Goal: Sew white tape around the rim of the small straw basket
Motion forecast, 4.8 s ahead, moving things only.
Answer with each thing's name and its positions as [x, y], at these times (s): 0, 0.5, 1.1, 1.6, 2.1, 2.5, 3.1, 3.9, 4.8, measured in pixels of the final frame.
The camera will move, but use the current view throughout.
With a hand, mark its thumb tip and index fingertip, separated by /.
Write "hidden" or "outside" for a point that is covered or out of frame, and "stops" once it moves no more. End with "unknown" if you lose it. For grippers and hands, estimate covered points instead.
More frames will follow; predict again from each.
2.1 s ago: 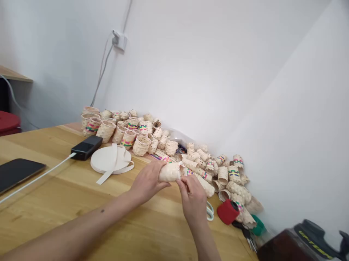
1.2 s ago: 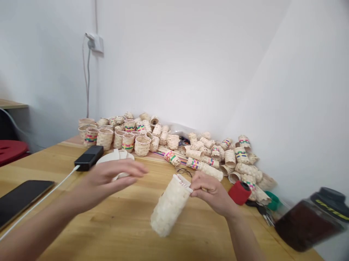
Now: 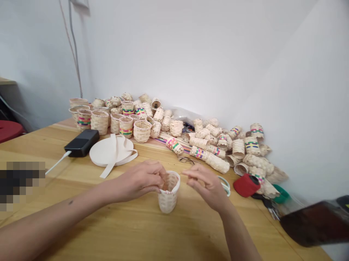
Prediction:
small straw basket with white tape rim: [168, 193] [171, 196] [166, 195] [168, 194] [165, 196] [163, 197] [162, 197] [164, 193] [165, 193]
sewing needle with thread: [184, 173] [254, 201] [174, 198] hidden hidden hidden hidden hidden hidden
left hand: [163, 186]/[162, 191] [166, 196]/[166, 199] [167, 201]/[168, 202] [167, 197]/[169, 197] [166, 198]/[175, 186] [163, 199]/[166, 196] [159, 193]/[161, 197] [168, 196]/[174, 196] [170, 195]/[172, 193]
right hand: [189, 181]/[182, 175] [290, 223]/[283, 206] [176, 202]/[172, 200] [175, 197]/[175, 202] [174, 195]/[174, 201] [173, 197]/[173, 203] [169, 201]/[169, 200] [172, 196]/[168, 198] [174, 191]/[169, 194]

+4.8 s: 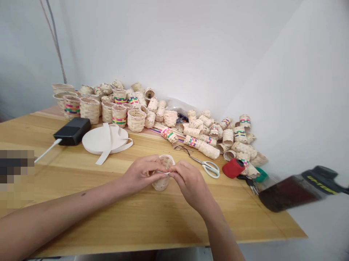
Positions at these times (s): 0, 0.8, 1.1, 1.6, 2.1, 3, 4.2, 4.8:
small straw basket with white tape rim: [162, 173] [152, 151] [151, 157] [158, 177] [157, 177] [160, 159] [159, 157] [162, 164]
sewing needle with thread: hidden [198, 179] [179, 170] [168, 165] [166, 166] [167, 172] stops
left hand: [168, 174]/[169, 173] [158, 160]/[155, 165] [154, 151]/[156, 155] [161, 163]/[163, 165] [161, 164]/[161, 167] [161, 167]/[163, 170] [163, 168]/[162, 172] [165, 178]/[166, 179]
right hand: [171, 172]/[167, 175] [212, 190]/[196, 193] unknown

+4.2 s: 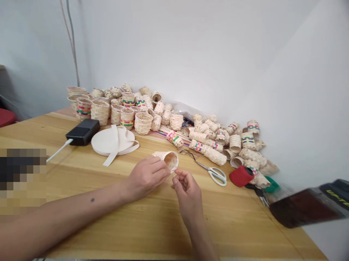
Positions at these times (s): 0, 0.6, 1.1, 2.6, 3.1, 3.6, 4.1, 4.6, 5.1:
small straw basket with white tape rim: [166, 161] [169, 168] [170, 169] [165, 173] [165, 172] [165, 173] [165, 173] [168, 165] [169, 167]
sewing needle with thread: [174, 176] [174, 179] [176, 176] [241, 112] [196, 185] [174, 177] [173, 177] [174, 180] [173, 180]
left hand: [170, 173]/[168, 176] [172, 183]/[172, 184] [174, 182]/[171, 185] [170, 174]/[170, 177] [171, 173]/[173, 176] [167, 172]/[169, 175] [168, 171]/[168, 175] [169, 173]/[169, 177] [170, 177]/[168, 181]
right hand: [175, 177]/[174, 174] [178, 176]/[176, 180] [179, 172]/[177, 178] [244, 111]/[252, 108] [207, 185]/[204, 181] [178, 180]/[173, 180] [175, 180]/[170, 179] [176, 183]/[171, 184] [174, 182]/[171, 185]

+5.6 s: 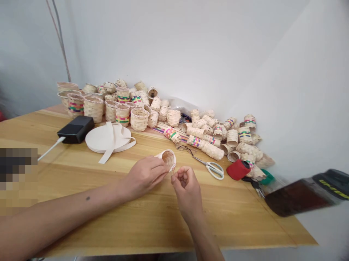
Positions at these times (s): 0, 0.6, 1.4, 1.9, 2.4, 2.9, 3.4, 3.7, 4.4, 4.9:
sewing needle with thread: [172, 173] [171, 174] [171, 165] [170, 165] [173, 159] [197, 147] [217, 162] hidden [171, 166] [170, 164]
left hand: [168, 172]/[167, 174] [169, 178]/[168, 180] [168, 172]/[167, 176] [168, 172]/[166, 176] [167, 170]/[168, 174] [165, 165]/[167, 169] [163, 162]/[166, 166] [163, 163]/[166, 165] [165, 167]/[173, 154] [164, 165]/[167, 166]
right hand: [173, 175]/[176, 174] [175, 171]/[172, 177] [174, 163]/[171, 167] [172, 166]/[169, 169] [174, 159]/[172, 162] [201, 147]/[204, 147] [229, 166]/[240, 163] unknown

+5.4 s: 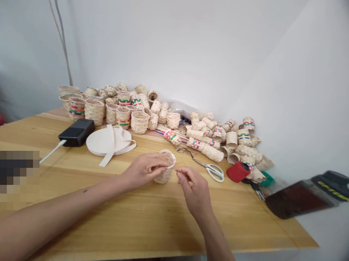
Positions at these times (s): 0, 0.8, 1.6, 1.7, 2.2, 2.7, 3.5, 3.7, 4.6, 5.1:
small straw basket with white tape rim: [164, 167] [164, 168] [164, 168] [164, 168] [167, 166] [168, 166] [165, 176] stops
sewing needle with thread: [176, 170] [174, 171] [174, 172] [174, 172] [173, 176] [175, 173] [175, 170] [177, 163] [205, 131] [274, 120]
left hand: [166, 168]/[172, 168] [167, 167]/[170, 170] [167, 168]/[170, 170] [166, 168]/[170, 170] [169, 174]/[171, 178] [169, 175]/[171, 178] [170, 176]/[173, 180] [171, 177]/[175, 181] [170, 177]/[174, 179] [170, 176]/[173, 179]
right hand: [180, 172]/[175, 172] [177, 175]/[171, 174] [177, 175]/[171, 174] [178, 175]/[171, 174] [176, 178]/[172, 182] [176, 176]/[176, 171] [177, 169]/[175, 173] [178, 164]/[176, 170] [207, 133]/[206, 130] [238, 133]/[242, 127]

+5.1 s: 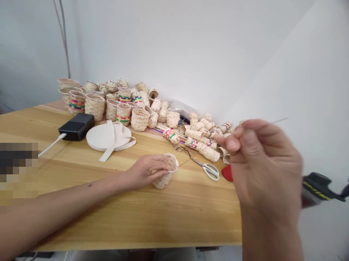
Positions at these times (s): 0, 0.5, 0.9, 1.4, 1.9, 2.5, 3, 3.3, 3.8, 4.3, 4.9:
small straw basket with white tape rim: [165, 172] [166, 172] [162, 164] [158, 157] [158, 159] [156, 166] stops
sewing needle with thread: [267, 124] [204, 157] [194, 158] [210, 155] [221, 157] [193, 141] [196, 130] [200, 135] [195, 144] [203, 141] [224, 134]
left hand: [170, 173]/[172, 175] [168, 171]/[172, 175] [166, 163]/[171, 161] [162, 158]/[167, 155] [161, 158]/[166, 153] [182, 154]/[185, 147] [206, 151]/[200, 150] [204, 144]/[193, 153] [199, 149]/[192, 153] [200, 148]/[197, 152] [219, 135]/[220, 140]
right hand: [236, 133]/[240, 129] [209, 157]/[204, 152] [197, 157]/[193, 155] [212, 156]/[210, 151] [222, 159]/[220, 155] [197, 142]/[193, 138] [200, 131]/[195, 126] [206, 132]/[200, 130] [199, 139]/[193, 144] [213, 133]/[207, 142] [229, 129]/[218, 135]

